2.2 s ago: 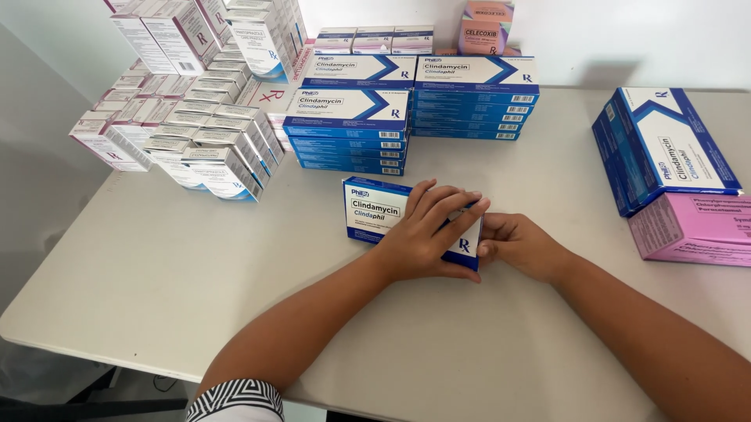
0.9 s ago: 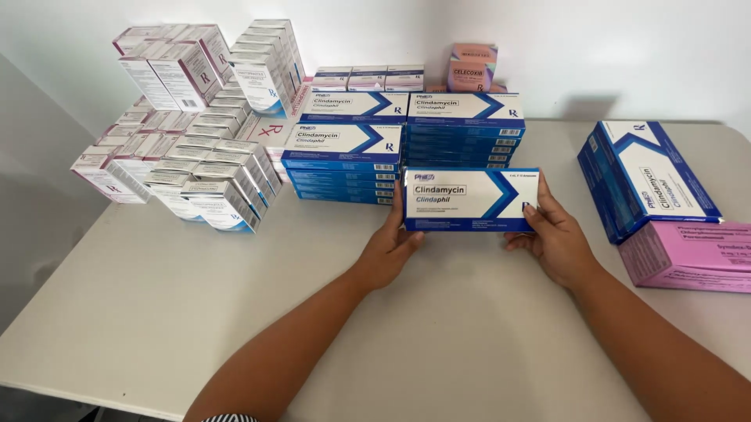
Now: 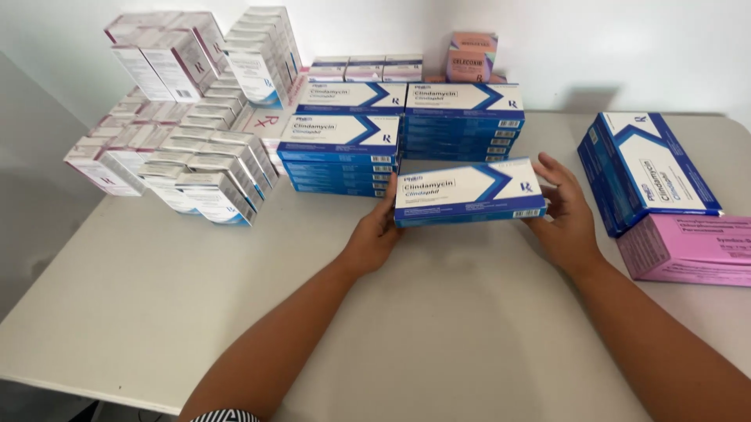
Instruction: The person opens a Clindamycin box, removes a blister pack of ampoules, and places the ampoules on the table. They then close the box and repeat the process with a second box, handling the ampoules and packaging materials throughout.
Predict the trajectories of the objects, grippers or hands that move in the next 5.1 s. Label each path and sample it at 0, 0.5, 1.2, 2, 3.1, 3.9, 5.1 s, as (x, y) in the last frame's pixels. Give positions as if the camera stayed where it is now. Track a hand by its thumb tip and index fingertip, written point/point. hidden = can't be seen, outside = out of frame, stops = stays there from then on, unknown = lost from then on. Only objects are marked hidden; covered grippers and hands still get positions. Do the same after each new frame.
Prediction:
blue and white Clindamycin box: (468, 192) (459, 191) (462, 200) (467, 197) (458, 226) (452, 181) (450, 175)
left hand: (402, 227)/(393, 171) (399, 206)/(392, 178) (419, 249)/(396, 179) (411, 237)/(416, 201) (435, 262)/(435, 243) (454, 234)/(440, 184) (457, 226)/(453, 185)
right hand: (517, 209)/(531, 161) (514, 204)/(514, 201) (517, 199)/(521, 176) (516, 199)/(517, 176) (469, 244)/(484, 239) (460, 239)/(466, 194) (481, 198)/(533, 139)

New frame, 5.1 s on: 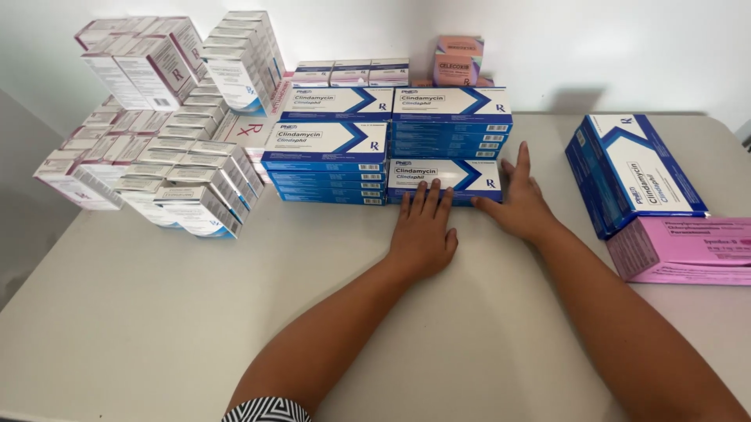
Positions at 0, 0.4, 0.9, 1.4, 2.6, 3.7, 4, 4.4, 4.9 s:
blue and white Clindamycin box: (644, 164) (644, 164) (651, 156) (617, 138) (464, 217) (455, 218) (456, 222) stops
left hand: (452, 232)/(448, 190) (482, 252)/(491, 213) (481, 252)/(490, 231) (485, 230)/(490, 222) (398, 212)/(406, 194) (389, 208)/(395, 190) (391, 209)/(397, 190) (386, 207)/(400, 205) (401, 219)/(398, 205)
right hand: (476, 203)/(527, 143) (588, 155)/(650, 112) (602, 182)/(638, 146) (571, 164)/(614, 116) (507, 214)/(524, 173) (497, 253)/(514, 177) (496, 254)/(513, 177) (497, 240)/(502, 186) (500, 236)/(491, 204)

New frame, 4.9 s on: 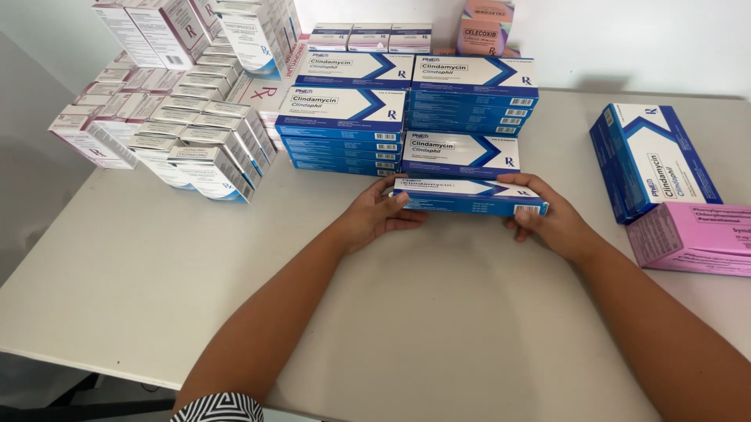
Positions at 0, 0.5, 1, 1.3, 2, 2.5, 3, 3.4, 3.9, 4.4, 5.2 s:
blue and white Clindamycin box: (468, 196) (470, 200) (469, 201) (460, 203) (455, 210) (462, 206) (465, 197) (460, 193) (461, 191) (413, 220) (407, 217)
left hand: (409, 191)/(406, 178) (393, 184)/(419, 202) (398, 177)/(417, 208) (391, 176)/(417, 206) (381, 170)/(409, 177) (377, 175)/(414, 174) (425, 224)/(398, 170) (420, 211)/(392, 169) (432, 227)/(388, 151) (450, 265)/(451, 190) (447, 258)/(442, 190)
right hand: (508, 212)/(501, 181) (502, 216)/(505, 210) (500, 214)/(517, 203) (501, 243)/(537, 147) (488, 232)/(505, 176) (498, 220)/(493, 199) (507, 208)/(509, 214) (488, 219)/(522, 159) (488, 218)/(509, 185) (466, 229)/(466, 225) (482, 225)/(502, 184)

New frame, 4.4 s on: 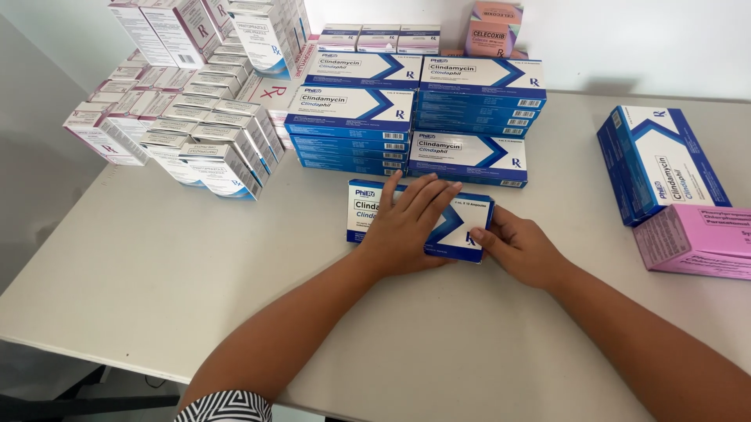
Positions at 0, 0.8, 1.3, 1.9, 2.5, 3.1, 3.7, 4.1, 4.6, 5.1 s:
left hand: (456, 265)/(458, 190) (452, 258)/(450, 189) (450, 261)/(450, 189) (448, 259)/(452, 189) (449, 258)/(453, 189) (451, 254)/(451, 185) stops
right hand: (472, 229)/(472, 225) (489, 225)/(509, 184) (484, 235)/(483, 208) (480, 233)/(479, 232) (474, 239)/(483, 238) (471, 238)/(480, 236) (472, 236)/(479, 228) (472, 232)/(482, 229) (474, 231)/(478, 225) (465, 248)/(474, 239)

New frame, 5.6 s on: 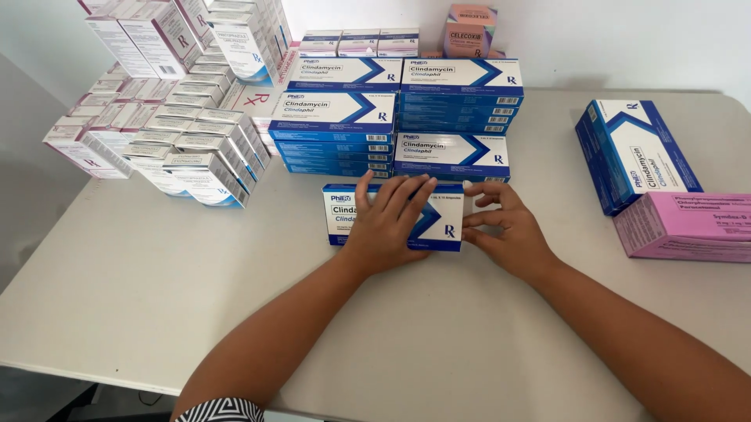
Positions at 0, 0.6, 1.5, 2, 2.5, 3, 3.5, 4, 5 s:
blue and white Clindamycin box: (393, 216) (382, 208) (335, 187) (342, 188) (364, 187) (373, 191) (369, 190) (384, 195) (378, 191)
clear blister tray of ampoules: hidden (475, 204) (475, 191) (478, 194) (478, 208) (474, 212) (481, 203) (485, 197) (492, 201)
folded white paper leaflet: hidden hidden (440, 225) (459, 279) stops
left hand: (436, 253)/(432, 184) (426, 237)/(420, 175) (379, 208)/(370, 148) (387, 212)/(370, 149) (408, 203)/(414, 167) (413, 213)/(422, 176) (413, 215)/(416, 177) (423, 210)/(437, 189) (417, 220)/(425, 178)
right hand: (459, 238)/(456, 226) (488, 216)/(491, 213) (532, 179)/(521, 177) (528, 187)/(524, 166) (467, 227)/(461, 188) (458, 232)/(445, 202) (462, 230)/(454, 192) (466, 229)/(460, 222) (467, 225)/(456, 184)

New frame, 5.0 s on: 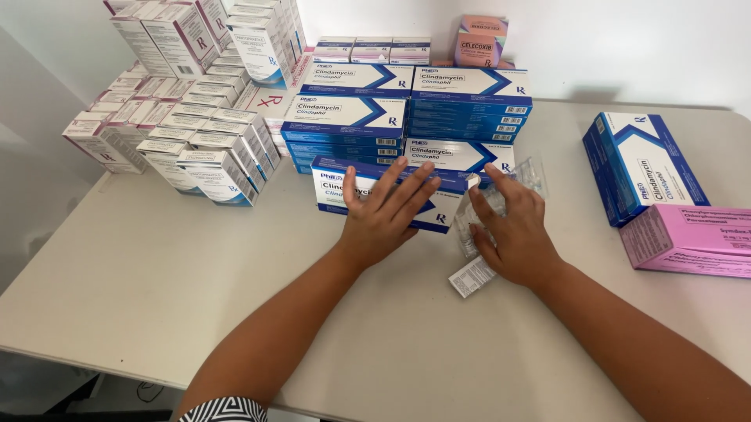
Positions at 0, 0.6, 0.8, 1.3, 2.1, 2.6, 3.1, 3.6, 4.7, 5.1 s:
blue and white Clindamycin box: (388, 195) (389, 198) (392, 199) (373, 201) (370, 203) (359, 201) (358, 209) stops
clear blister tray of ampoules: (501, 207) (505, 218) (512, 221) (516, 220) (516, 220) (505, 227) (515, 201) (517, 191) (472, 220) (469, 220)
folded white paper leaflet: (475, 274) (475, 274) (475, 274) (475, 274) (475, 274) (475, 274) (511, 286) (431, 237) stops
left hand: (425, 225)/(436, 183) (425, 231)/(438, 190) (427, 216)/(445, 199) (420, 229)/(427, 181) (435, 233)/(424, 177) (423, 232)/(402, 160) (493, 298)/(494, 281) (505, 222)/(478, 179) (467, 178)/(450, 164) (455, 180)/(450, 164)
right hand: (475, 231)/(467, 190) (477, 237)/(467, 191) (478, 240)/(464, 201) (468, 241)/(453, 217) (459, 251)/(445, 237) (528, 199)/(547, 189) (567, 177)/(577, 174) (561, 176)/(557, 177) (463, 245)/(470, 177) (454, 251)/(466, 183)

